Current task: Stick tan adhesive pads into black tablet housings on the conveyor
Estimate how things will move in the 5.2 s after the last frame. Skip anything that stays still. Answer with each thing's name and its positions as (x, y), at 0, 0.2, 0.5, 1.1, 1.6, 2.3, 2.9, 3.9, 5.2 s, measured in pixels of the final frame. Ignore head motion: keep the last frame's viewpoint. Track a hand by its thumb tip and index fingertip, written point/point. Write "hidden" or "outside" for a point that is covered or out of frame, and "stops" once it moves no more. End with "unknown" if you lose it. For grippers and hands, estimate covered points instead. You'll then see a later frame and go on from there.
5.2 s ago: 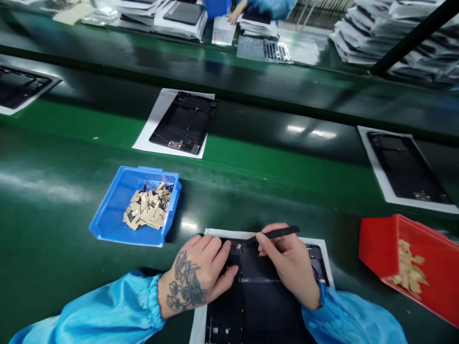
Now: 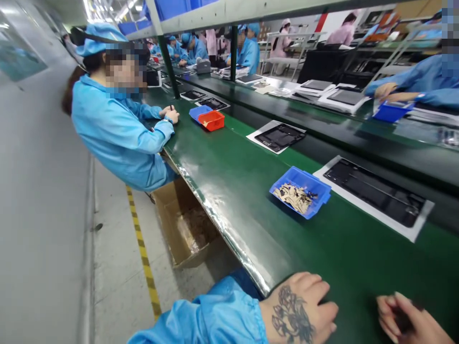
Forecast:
black tablet housing on white sheet: outside outside outside outside outside outside outside outside (335, 327)
black tweezers: (403, 320) (407, 313) (413, 325) (440, 339) outside outside outside outside outside
right hand: (389, 292)/(387, 309) (385, 293)/(384, 309) (382, 297)/(381, 325) (437, 305)/(399, 318) outside outside outside outside outside

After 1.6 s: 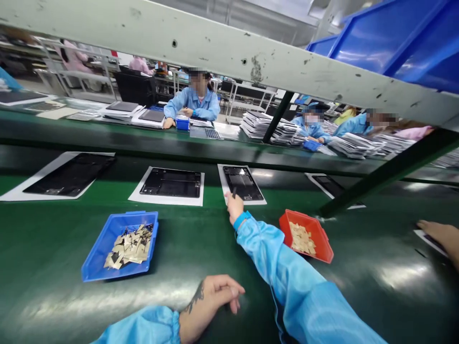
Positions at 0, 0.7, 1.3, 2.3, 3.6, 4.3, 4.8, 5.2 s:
black tablet housing on white sheet: (242, 183) (236, 183) (236, 179) (260, 266) (222, 293) (223, 304) stops
black tweezers: (234, 194) (256, 186) (255, 177) (288, 224) (248, 253) (247, 254) (247, 254) (268, 257)
left hand: (237, 288)/(243, 293) (232, 269)/(242, 273) (233, 270)/(243, 274) (200, 250)/(229, 267) (131, 227)/(131, 227) (122, 222)/(123, 219) (120, 217)/(123, 214) (192, 231)/(191, 225)
right hand: (227, 192)/(226, 196) (250, 189)/(253, 188) (250, 178)/(254, 176) (288, 223)/(280, 226) (252, 253)/(242, 254) (251, 253)/(241, 253) (249, 253)/(241, 254) (258, 254)/(252, 258)

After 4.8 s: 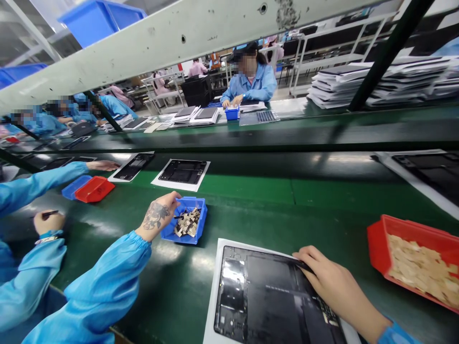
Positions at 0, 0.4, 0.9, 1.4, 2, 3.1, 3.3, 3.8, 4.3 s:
black tweezers: (303, 265) (333, 279) (453, 313) outside outside outside outside outside outside
tan adhesive pad with thin wire: hidden (233, 241) (384, 290) (441, 290) (443, 288) outside outside (457, 287) (452, 286)
left hand: (178, 202)/(181, 200) (224, 222)/(226, 217) (387, 271)/(375, 253) (453, 287)/(433, 279) (455, 291)/(428, 284) outside/(458, 288) (457, 277)/(454, 289) outside/(451, 287) (457, 284)/(455, 295)
right hand: (306, 264)/(295, 261) (315, 269)/(306, 271) (398, 290)/(403, 311) (449, 290)/(440, 305) outside/(456, 309) outside outside outside outside/(444, 293)

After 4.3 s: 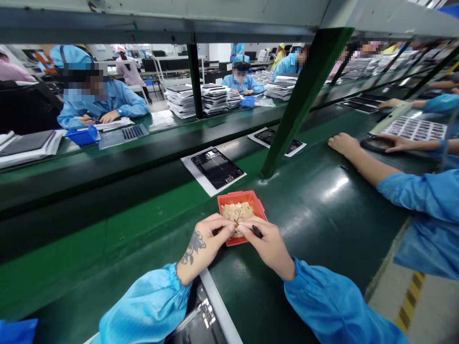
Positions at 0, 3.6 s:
black tweezers: (256, 231) (158, 267)
tan adhesive pad with thin wire: (236, 226) (137, 310)
left hand: (235, 224)/(239, 230) outside
right hand: (241, 227)/(236, 231) (133, 278)/(149, 271)

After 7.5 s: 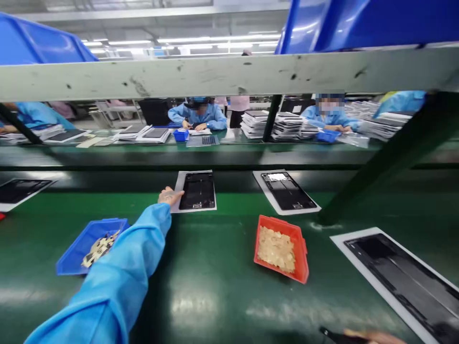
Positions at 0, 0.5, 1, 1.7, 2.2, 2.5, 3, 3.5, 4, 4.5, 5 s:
black tablet housing on white sheet: (198, 190) (187, 204) (174, 221) (171, 325) (179, 319) stops
black tweezers: hidden hidden outside (243, 325) (182, 243) (180, 250) (178, 256) (176, 261) stops
tan adhesive pad with thin wire: hidden hidden outside (216, 341) (165, 262) (164, 269) (156, 274) (155, 277) stops

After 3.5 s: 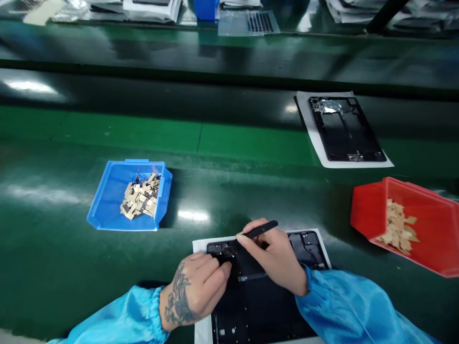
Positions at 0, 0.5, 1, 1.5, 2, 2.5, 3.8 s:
black tweezers: (255, 231) (254, 232) (252, 233) (252, 233) (252, 241) (267, 236) (261, 235)
left hand: (224, 273)/(230, 268) (222, 273)/(230, 268) (221, 272)/(228, 268) (224, 264)/(225, 245) (226, 263)/(225, 244) (226, 265)/(226, 244) (226, 268)/(233, 245)
right hand: (241, 234)/(243, 236) (240, 235)/(242, 236) (239, 235)/(241, 237) (239, 236)/(241, 238) (243, 240)/(242, 239) (250, 238)/(251, 237) (248, 234)/(250, 236)

